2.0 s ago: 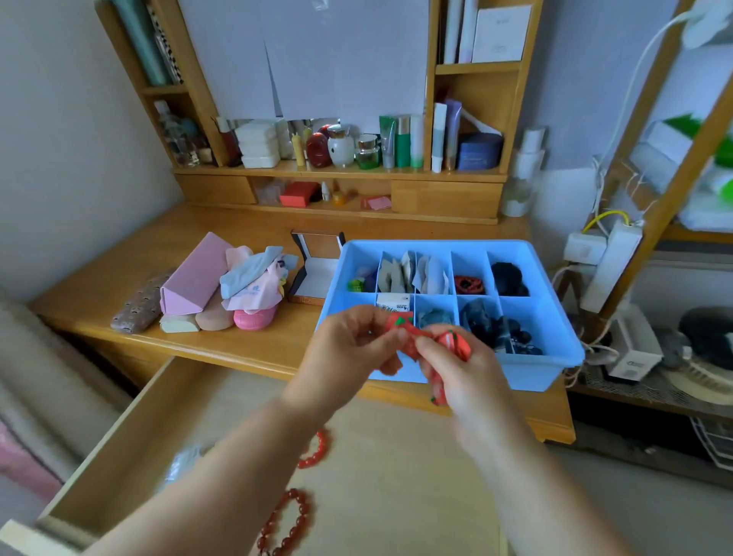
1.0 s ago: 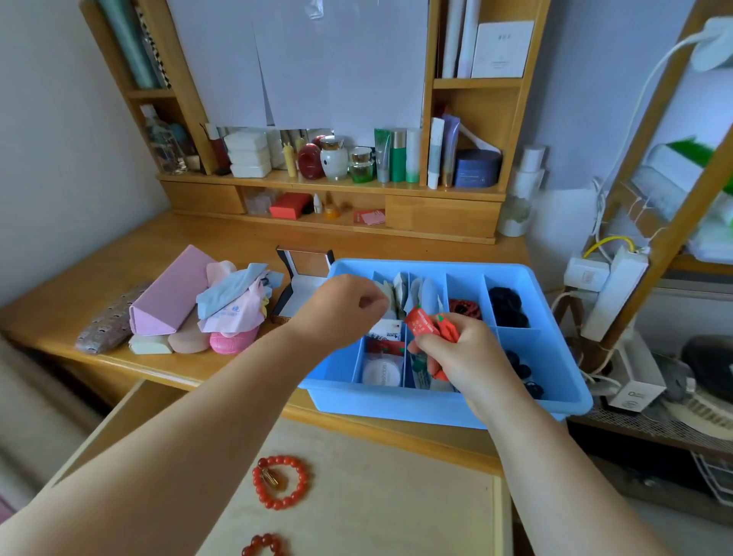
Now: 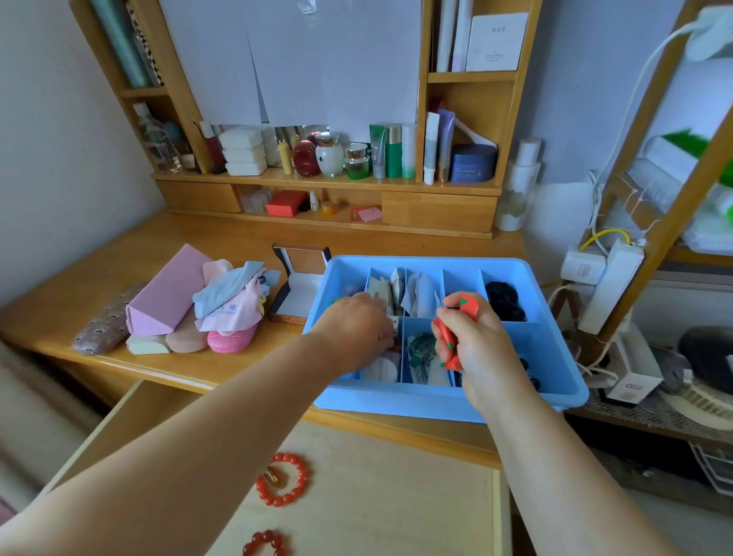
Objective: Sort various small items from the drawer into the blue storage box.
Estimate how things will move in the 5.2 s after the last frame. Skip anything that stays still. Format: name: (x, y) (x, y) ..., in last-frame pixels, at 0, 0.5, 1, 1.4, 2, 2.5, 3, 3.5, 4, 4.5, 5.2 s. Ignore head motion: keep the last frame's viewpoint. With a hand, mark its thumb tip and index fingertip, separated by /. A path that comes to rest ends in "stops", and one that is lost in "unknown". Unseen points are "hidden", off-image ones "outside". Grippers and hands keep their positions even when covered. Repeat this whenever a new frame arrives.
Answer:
bunch of small red packets: (455, 330) (453, 335) (459, 333) (458, 334) (458, 331) (458, 331) (461, 361) (459, 352) (435, 333) (432, 332) (367, 334)
small red packet: hidden hidden hidden hidden (376, 322) (390, 343) (381, 341) hidden hidden hidden hidden
small red packet: hidden hidden hidden hidden hidden hidden (434, 294) (392, 335) (391, 341) (389, 344) hidden
left hand: (395, 327)/(385, 336) (425, 332)/(431, 326) (376, 329)/(385, 323) (396, 302)/(405, 298) (369, 305)/(381, 311) (368, 329)/(369, 335) (424, 289)/(426, 291) (396, 328)/(394, 327) (384, 331)/(386, 332) (388, 312)/(392, 324) (367, 317)/(370, 320)
right hand: (441, 312)/(439, 306) (440, 306)/(435, 297) (452, 286)/(437, 311) (474, 277)/(438, 307) (462, 288)/(426, 308) (470, 278)/(429, 313) (476, 277)/(423, 315) (484, 278)/(439, 309) (469, 280)/(439, 305) (468, 279)/(440, 303) (361, 366)/(378, 398)

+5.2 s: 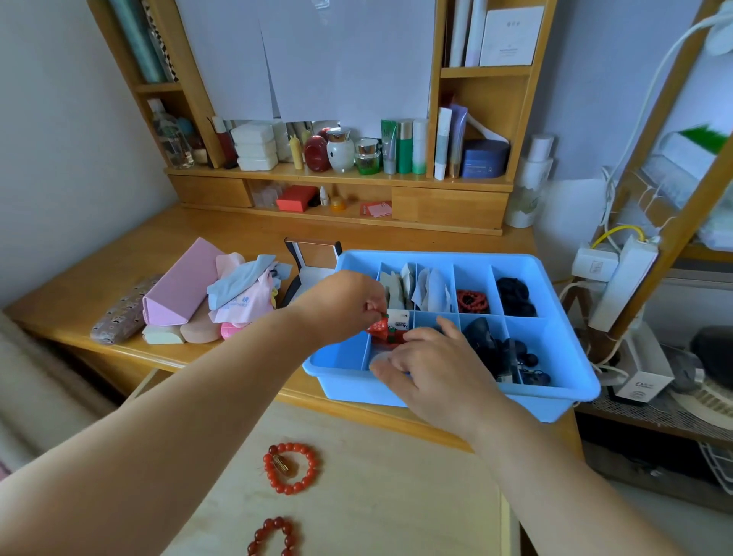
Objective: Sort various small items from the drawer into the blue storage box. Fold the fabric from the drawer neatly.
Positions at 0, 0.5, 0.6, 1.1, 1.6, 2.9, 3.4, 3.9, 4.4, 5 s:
wide wooden drawer: (332, 476) (332, 476) (332, 476) (332, 476) (293, 520) outside (254, 530) stops
bunch of small red packets: (379, 327) (385, 331) (386, 332) (391, 337) stops
small amber vial: (282, 464) (282, 464) (282, 464) (282, 464) (282, 464) (282, 464) (282, 464) (302, 459) (327, 452) (511, 318)
left hand: (379, 310)/(381, 314) (379, 325)/(377, 334) (380, 322)/(381, 331) (348, 338)/(361, 326) outside outside outside (287, 458)/(295, 442) (315, 457)/(320, 456) (394, 351)/(397, 338)
right hand: (374, 358)/(389, 390) (380, 357)/(389, 379) (379, 354)/(383, 378) (380, 359)/(385, 373) outside outside outside outside (391, 524)/(386, 521) (508, 316)/(505, 310)

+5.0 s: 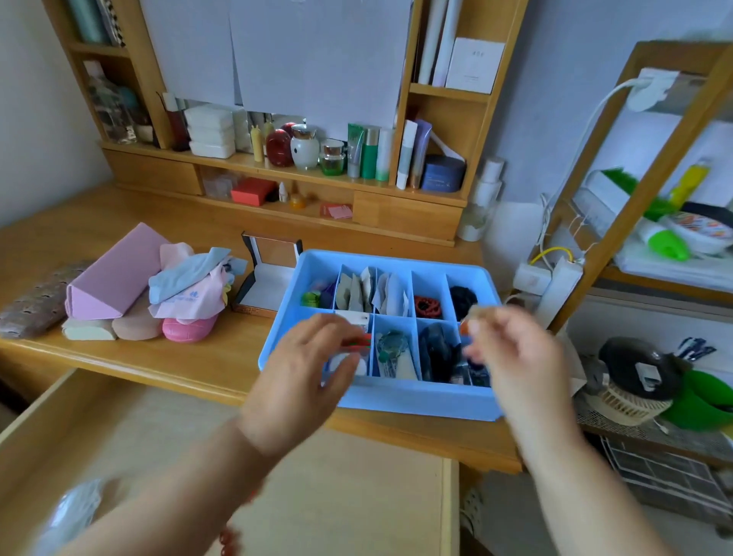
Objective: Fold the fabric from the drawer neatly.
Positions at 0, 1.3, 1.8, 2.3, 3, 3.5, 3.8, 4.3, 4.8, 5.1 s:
small turquoise packet: hidden outside (383, 540) (340, 503) (356, 339) (358, 350) (348, 353) stops
clear bag of floss picks: (71, 514) (71, 514) (71, 514) (71, 514) hidden hidden hidden (91, 495) (181, 492) (279, 445)
pale pink bead bracelet: outside outside outside outside (259, 516) stops
left hand: (357, 353)/(360, 340) outside outside (335, 527)/(330, 491) (335, 345)/(355, 325) (354, 352)/(355, 353) (353, 338)/(351, 340) (104, 503)/(71, 470) (173, 492)/(193, 480) (273, 455)/(279, 428)
right hand: (466, 322)/(463, 316) outside/(360, 532) (384, 528)/(386, 495) (344, 477)/(349, 484) (421, 367)/(424, 380) (422, 372)/(421, 380) (420, 374)/(424, 367) outside/(279, 530) (243, 538)/(239, 524) (293, 474)/(308, 445)

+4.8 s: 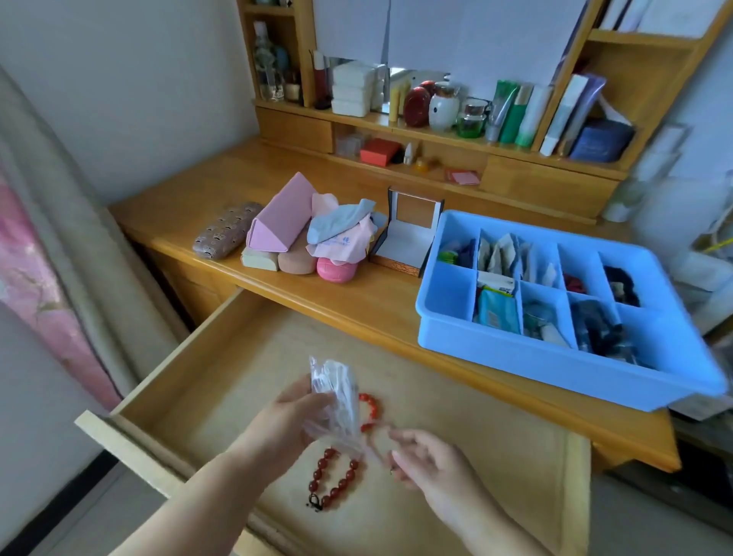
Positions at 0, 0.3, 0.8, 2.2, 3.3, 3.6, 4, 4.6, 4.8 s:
blue divided storage box: (561, 307) (561, 307) (561, 307) (561, 307) (563, 268) (562, 249) stops
clear bag of floss picks: (336, 404) (442, 381) (509, 276) (485, 241) stops
pale pink bead bracelet: (378, 445) (378, 445) (378, 445) (378, 445) (378, 445) (378, 445) (378, 445) (390, 440) (393, 438)
brown hinged jewelry box: (407, 232) (407, 232) (407, 232) (407, 232) (407, 232) (407, 232) (405, 245) (493, 395) (477, 463)
left hand: (334, 402)/(346, 397) (449, 385)/(442, 365) (424, 274)/(427, 264) (417, 316)/(432, 304) (433, 246)/(446, 253) (440, 225)/(450, 233) (402, 283)/(407, 284) (490, 463)/(505, 456) (428, 476)/(440, 472)
right hand: (389, 453)/(384, 442) (449, 409)/(460, 388) (529, 276)/(535, 284) (459, 267)/(463, 313) (588, 315)/(588, 313) (587, 291)/(587, 289) (517, 375)/(512, 360) (542, 392)/(462, 397) (511, 451)/(439, 455)

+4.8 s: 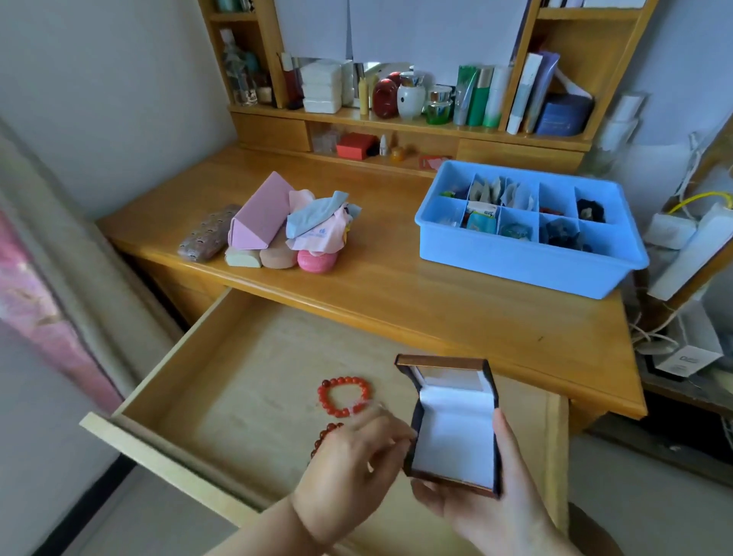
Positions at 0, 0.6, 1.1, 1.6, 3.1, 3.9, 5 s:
pale pink bead bracelet: (383, 412) (392, 407) (480, 464) (474, 458) (472, 358) (488, 318) (488, 318)
orange-red bead bracelet: (345, 395) (345, 395) (345, 395) (356, 394) (471, 356) (489, 316) (489, 316)
dark red bead bracelet with black cord: (325, 437) (325, 437) (325, 437) (325, 437) (325, 437) (325, 437) (475, 462)
brown hinged jewelry box: (451, 424) (474, 446) (478, 458) (482, 435) (475, 335) (492, 297) (492, 297)
left hand: (405, 439)/(415, 434) (386, 398)/(392, 404) (463, 424)/(475, 441) (364, 397)/(358, 385) (431, 329)/(436, 325) (362, 384)/(368, 374) (450, 391)/(476, 386)
right hand: (480, 409)/(419, 422) (505, 432)/(448, 443) (508, 450)/(443, 465) (512, 415)/(426, 436) (499, 330)/(481, 345) (479, 396)/(471, 397) (487, 439)/(461, 427)

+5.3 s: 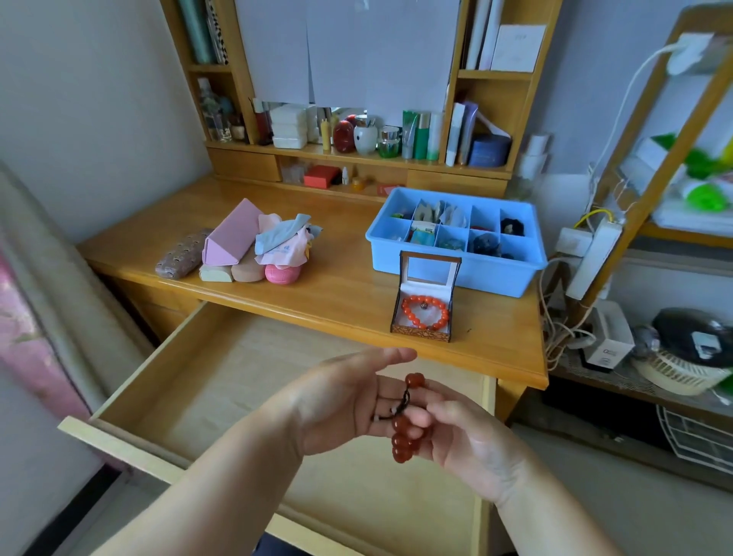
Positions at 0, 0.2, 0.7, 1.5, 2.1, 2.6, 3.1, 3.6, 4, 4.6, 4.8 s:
dark red bead bracelet with black cord: (404, 421) (413, 421) (399, 424) (407, 421) (407, 422) (389, 432) (368, 421) (370, 394) (376, 407) (392, 429) (393, 438)
left hand: (406, 354)/(424, 359) (401, 420)/(417, 361) (388, 405)/(390, 382) (385, 387)/(397, 376) (374, 378)/(385, 390) (385, 399)/(389, 417) (383, 379)/(397, 406) (387, 394)/(378, 413) (390, 406)/(380, 419) (380, 380)/(383, 401) (389, 373)/(390, 402)
right hand: (416, 403)/(408, 397) (422, 387)/(416, 384) (410, 419)/(418, 404) (401, 393)/(387, 401) (393, 410)/(393, 411) (401, 401)/(392, 389) (397, 392)/(392, 393) (396, 391)/(399, 413) (401, 399)/(412, 416) (401, 408)/(398, 408) (374, 393)/(375, 429)

